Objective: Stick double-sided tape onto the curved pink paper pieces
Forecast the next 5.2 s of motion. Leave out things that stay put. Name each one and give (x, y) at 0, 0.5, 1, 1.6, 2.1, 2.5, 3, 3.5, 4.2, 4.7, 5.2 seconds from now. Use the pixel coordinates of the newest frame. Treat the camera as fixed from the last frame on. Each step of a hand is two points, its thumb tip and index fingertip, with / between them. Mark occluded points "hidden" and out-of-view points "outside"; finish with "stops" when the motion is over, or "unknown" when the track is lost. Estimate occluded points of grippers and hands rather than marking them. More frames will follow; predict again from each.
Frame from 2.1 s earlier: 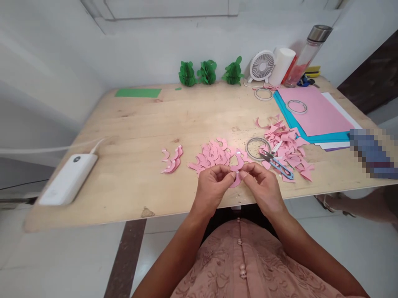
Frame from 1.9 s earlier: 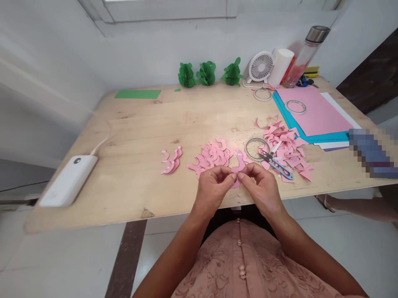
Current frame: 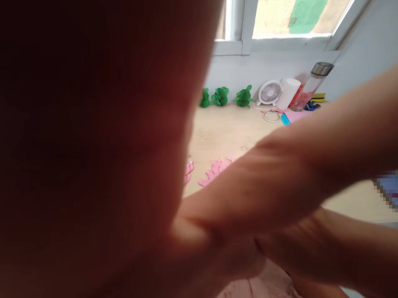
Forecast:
blue-handled thread snips: (287, 189) (287, 189) (285, 182) stops

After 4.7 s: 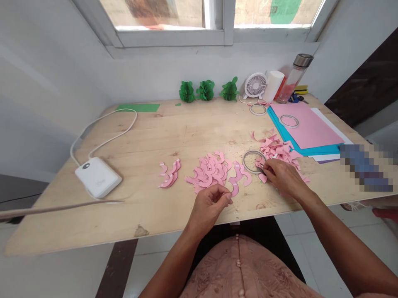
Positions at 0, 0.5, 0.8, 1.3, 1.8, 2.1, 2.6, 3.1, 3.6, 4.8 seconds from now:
left hand: (232, 195)/(231, 201) (232, 195)/(232, 201) (233, 195)/(232, 202) (233, 193)/(232, 200) (239, 188)/(241, 193) (237, 188)/(241, 193) (238, 188)/(242, 185) (238, 191)/(239, 195) (237, 192)/(242, 194) (232, 195)/(240, 198)
right hand: (266, 170)/(267, 174) (266, 170)/(267, 173) (267, 168)/(269, 175) (268, 167)/(271, 170) (240, 194)/(242, 199) (242, 189)/(242, 195) (243, 189)/(242, 192) (243, 185)/(243, 188) (239, 191)/(239, 195) (239, 192)/(240, 196)

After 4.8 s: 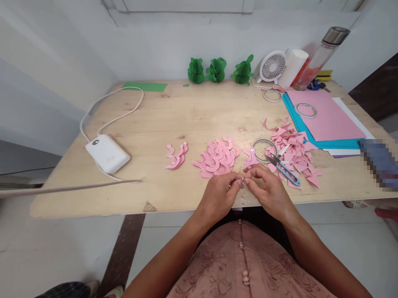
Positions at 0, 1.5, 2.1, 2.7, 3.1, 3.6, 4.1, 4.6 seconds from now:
blue-handled thread snips: (284, 169) (284, 169) (284, 169) (284, 169) (284, 169) (284, 169) (279, 164) (279, 163)
left hand: (240, 182)/(248, 186) (242, 180)/(247, 187) (245, 178)/(245, 181) (249, 172)/(245, 158) (250, 170)/(245, 158) (249, 166)/(250, 166) (249, 172)/(246, 177) (250, 174)/(246, 178)
right hand: (247, 179)/(248, 183) (252, 177)/(250, 179) (250, 177)/(249, 182) (247, 178)/(251, 188) (246, 180)/(248, 187) (250, 179)/(249, 189) (278, 161)/(277, 160) (271, 157)/(273, 158)

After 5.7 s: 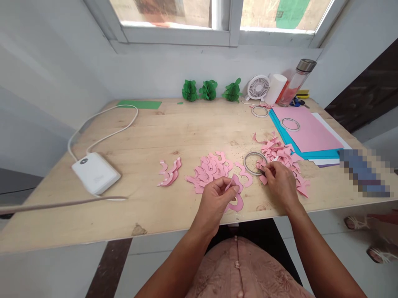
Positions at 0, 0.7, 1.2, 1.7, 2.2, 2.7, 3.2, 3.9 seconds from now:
right hand: (263, 167)/(266, 173) (243, 187)/(245, 193) (244, 183)/(246, 190) stops

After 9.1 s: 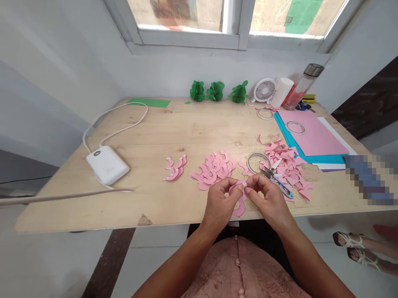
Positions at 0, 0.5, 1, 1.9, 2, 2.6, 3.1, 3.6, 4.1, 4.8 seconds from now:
curved pink paper piece: (241, 197) (241, 199) (243, 201) (242, 200) (242, 199) (242, 195) (243, 192) (246, 190) stops
left hand: (244, 186)/(244, 192) (244, 188)/(244, 194) (245, 190)/(246, 196) (247, 189)/(244, 195) (246, 190)/(245, 194) (242, 195)/(240, 194) (242, 203)/(246, 182) (242, 201)/(249, 182) (243, 205)/(251, 186) (242, 201)/(249, 190)
right hand: (246, 188)/(246, 190) (247, 188)/(248, 191) (248, 188)/(249, 192) (246, 185)/(247, 190) (246, 184)/(248, 189) (245, 183)/(248, 192) (249, 179)/(249, 185) stops

